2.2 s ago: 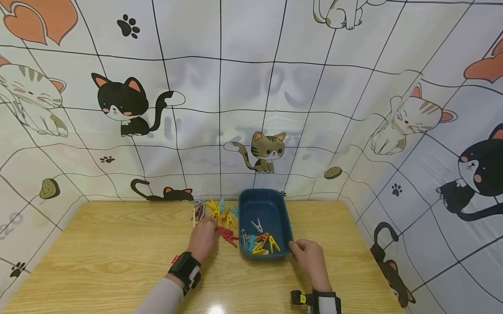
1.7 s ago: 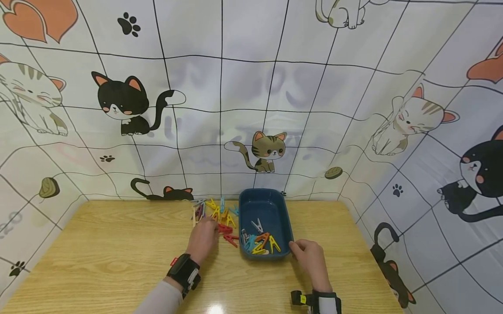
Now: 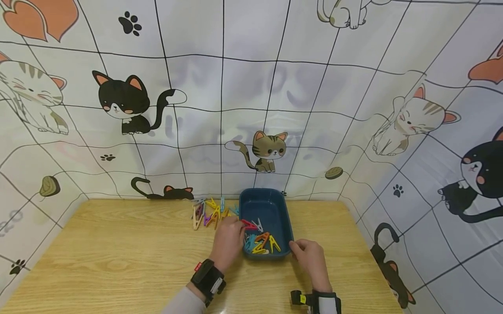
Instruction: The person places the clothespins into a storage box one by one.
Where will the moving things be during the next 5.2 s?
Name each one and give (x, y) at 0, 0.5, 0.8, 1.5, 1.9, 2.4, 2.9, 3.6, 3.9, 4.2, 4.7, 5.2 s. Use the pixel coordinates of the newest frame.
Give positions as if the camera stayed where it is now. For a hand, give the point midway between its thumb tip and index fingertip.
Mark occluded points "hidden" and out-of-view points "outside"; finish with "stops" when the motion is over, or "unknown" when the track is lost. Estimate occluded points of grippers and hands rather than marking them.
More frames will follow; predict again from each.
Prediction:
red clothespin: (232, 239) (232, 239) (232, 239) (232, 239) (232, 239) (234, 238) (230, 235) (227, 226) (231, 225) (237, 225) (244, 224) (247, 224)
left hand: (247, 229) (244, 227) (231, 227) (220, 236) (227, 244) (235, 247) (229, 244) (224, 238) (228, 236) (234, 235) (241, 233) (247, 233)

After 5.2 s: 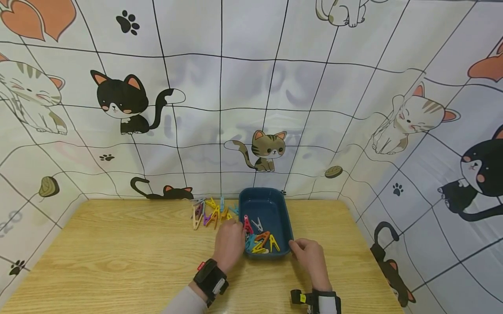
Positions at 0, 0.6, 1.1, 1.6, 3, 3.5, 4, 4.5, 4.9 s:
left hand: (246, 233) (236, 232) (215, 230) (198, 221) (195, 210) (195, 211) (195, 214) (213, 214) (236, 214)

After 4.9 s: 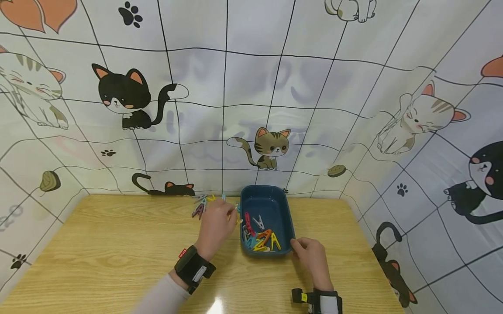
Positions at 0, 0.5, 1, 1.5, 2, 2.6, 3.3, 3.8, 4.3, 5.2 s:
orange clothespin: (216, 216) (216, 216) (216, 216) (216, 216) (216, 216) (216, 216) (216, 216) (216, 216) (216, 216) (245, 227)
left hand: (238, 212) (257, 225) (263, 228) (254, 227) (230, 223) (211, 222) (209, 220) (208, 220) (209, 223) (238, 235)

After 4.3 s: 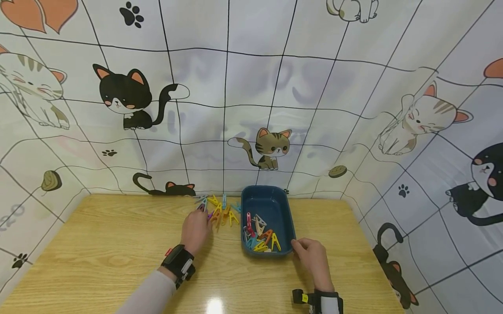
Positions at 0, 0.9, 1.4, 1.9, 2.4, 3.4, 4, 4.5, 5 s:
orange clothespin: (217, 216) (246, 228) (261, 234) (265, 239) stops
left hand: (209, 223) (238, 235) (257, 242) (262, 242) (248, 234) (231, 228) stops

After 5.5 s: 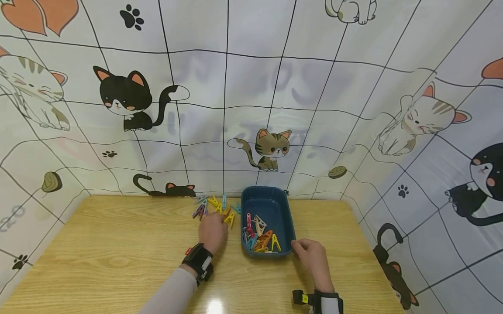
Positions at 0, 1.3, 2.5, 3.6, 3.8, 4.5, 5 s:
yellow clothespin: (229, 218) (258, 228) (275, 243) stops
left hand: (226, 226) (252, 235) (260, 236) (231, 216) (228, 216) (225, 214) (229, 216)

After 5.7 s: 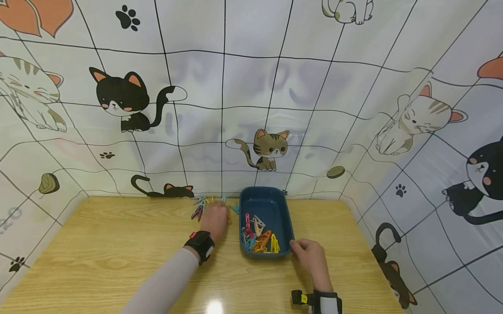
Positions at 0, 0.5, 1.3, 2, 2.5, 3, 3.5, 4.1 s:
amber clothespin: (228, 216) (225, 214) (249, 221) (260, 237) stops
left hand: (225, 213) (221, 214) (246, 221) (262, 232) (258, 230) (243, 223) (222, 218) (201, 215)

